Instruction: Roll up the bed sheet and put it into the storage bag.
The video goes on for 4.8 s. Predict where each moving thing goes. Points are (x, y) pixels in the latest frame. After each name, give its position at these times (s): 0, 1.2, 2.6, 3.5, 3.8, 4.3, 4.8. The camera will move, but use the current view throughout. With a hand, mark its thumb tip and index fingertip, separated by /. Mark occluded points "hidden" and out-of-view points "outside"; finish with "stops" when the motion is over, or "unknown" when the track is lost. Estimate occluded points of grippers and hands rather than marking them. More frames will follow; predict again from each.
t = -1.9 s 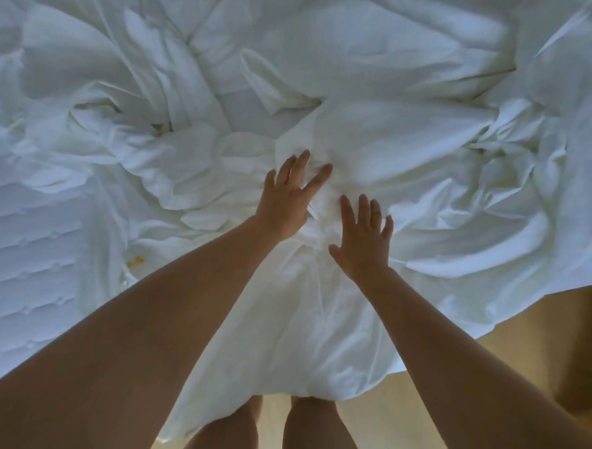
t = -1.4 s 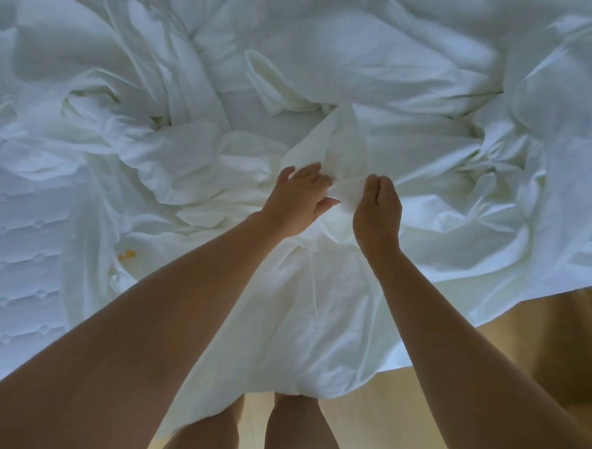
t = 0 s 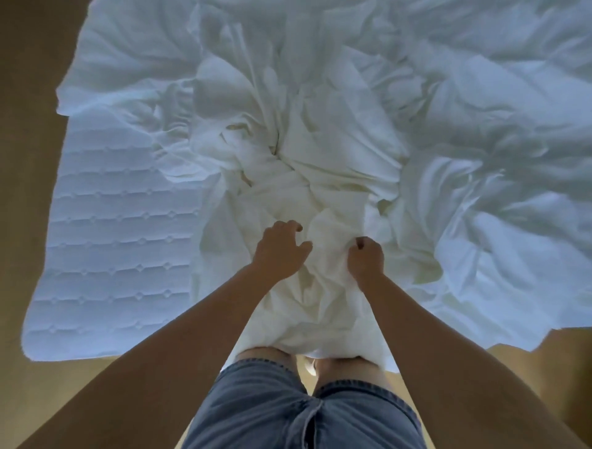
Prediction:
white bed sheet with red lettering: (333, 218) (336, 201) (349, 197) (361, 244) (429, 255) (376, 259) (393, 250)
left hand: (310, 239)/(298, 222) (329, 158)/(332, 172) (372, 102)/(377, 99) (417, 219)/(398, 206) (419, 269)/(543, 174) (394, 257)/(383, 232) (405, 236)/(439, 152)
right hand: (352, 245)/(351, 242) (284, 234)/(313, 249) (363, 156)/(372, 123) (379, 237)/(399, 197) (485, 200)/(481, 206) (380, 282)/(410, 178) (426, 179)/(403, 191)

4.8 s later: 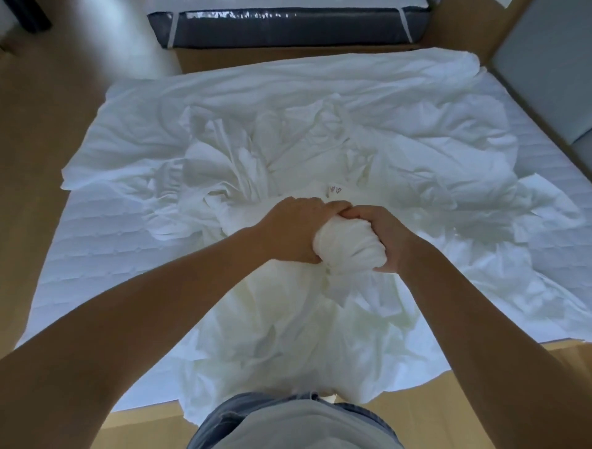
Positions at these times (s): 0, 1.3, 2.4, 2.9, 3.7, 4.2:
white bed sheet with red lettering: (319, 264) (211, 251) (242, 287) (239, 266) (233, 247) (143, 292)
left hand: (335, 258)/(349, 201) (227, 202)/(214, 193) (264, 341)/(243, 282) (229, 262)/(228, 233) (233, 231)/(229, 231) (117, 299)/(115, 287)
right hand: (340, 218)/(329, 227) (222, 180)/(240, 180) (245, 267)/(258, 246) (249, 283)/(237, 237) (251, 249)/(240, 209) (152, 288)/(149, 253)

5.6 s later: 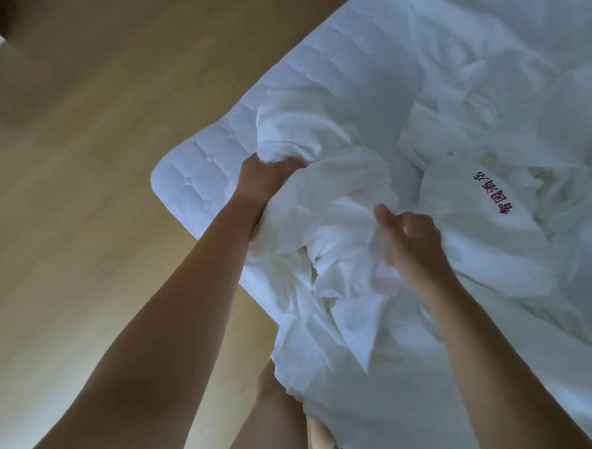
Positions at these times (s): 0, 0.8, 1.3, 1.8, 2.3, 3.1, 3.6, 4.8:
white bed sheet with red lettering: (328, 227) (509, 356) (496, 360) (453, 327) (418, 299) (196, 167) (342, 197) (423, 247)
left hand: (304, 163)/(294, 158) (531, 418)/(580, 344) (559, 358)/(559, 324) (471, 291)/(423, 269) (420, 263)/(401, 253) (188, 126)/(203, 127) (430, 197)/(395, 173) (451, 242)/(448, 220)
right hand: (369, 209)/(381, 230) outside (543, 359)/(558, 345) (482, 345)/(546, 330) (470, 308)/(510, 288) (231, 160)/(282, 159) (435, 209)/(402, 206) (386, 254)/(456, 253)

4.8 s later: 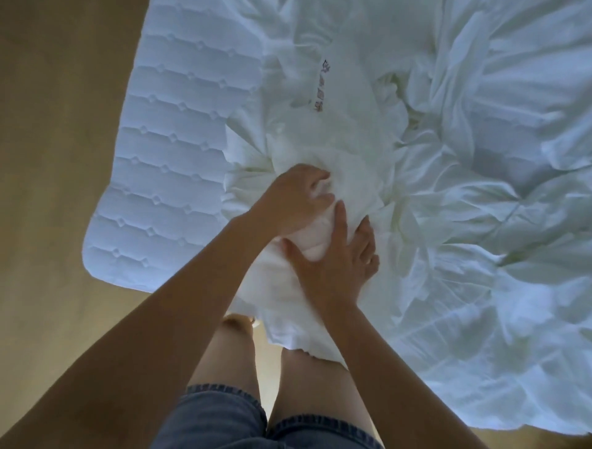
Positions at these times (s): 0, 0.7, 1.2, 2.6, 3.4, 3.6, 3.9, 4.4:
white bed sheet with red lettering: (314, 208) (309, 201) (207, 227) (167, 227) (185, 225) (193, 218) stops
left hand: (332, 192)/(327, 170) (325, 170)/(296, 150) (176, 234)/(183, 232) (149, 189)/(167, 207) (207, 235)/(152, 192) (182, 234)/(141, 186) (175, 232)/(130, 185) (233, 236)/(171, 179)
right hand: (283, 235)/(344, 197) (308, 215)/(353, 177) (200, 217)/(222, 172) (148, 220)/(206, 186) (200, 206)/(222, 182) (235, 186)/(251, 163) (231, 165)/(247, 138) (233, 161)/(249, 132)

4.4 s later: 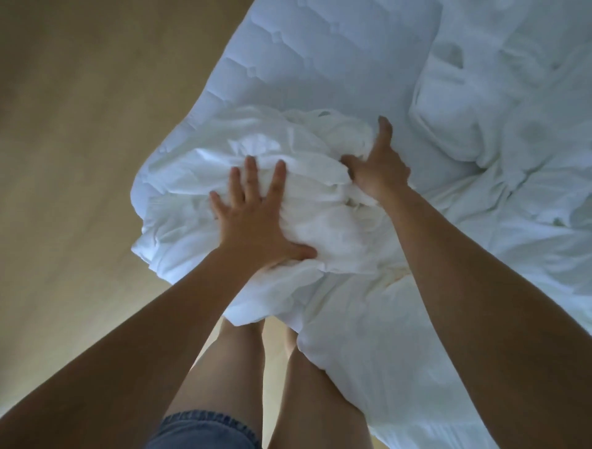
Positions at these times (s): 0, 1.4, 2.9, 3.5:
white bed sheet with red lettering: (273, 204) (262, 205) (203, 300) outside
left hand: (319, 249)/(276, 156) (238, 194)/(223, 151) (150, 294)/(179, 263) outside
right hand: (344, 156)/(373, 127) (295, 198)/(316, 186) (225, 297)/(305, 252) outside

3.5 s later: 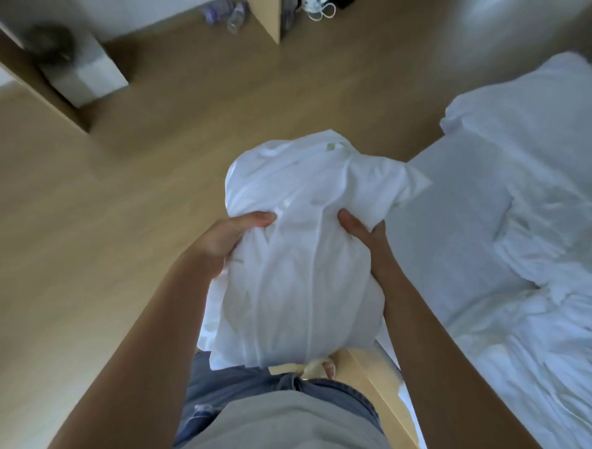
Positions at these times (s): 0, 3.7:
white bed sheet with red lettering: (301, 250) outside
left hand: (277, 218)/(279, 220) outside
right hand: (338, 212)/(355, 198) outside

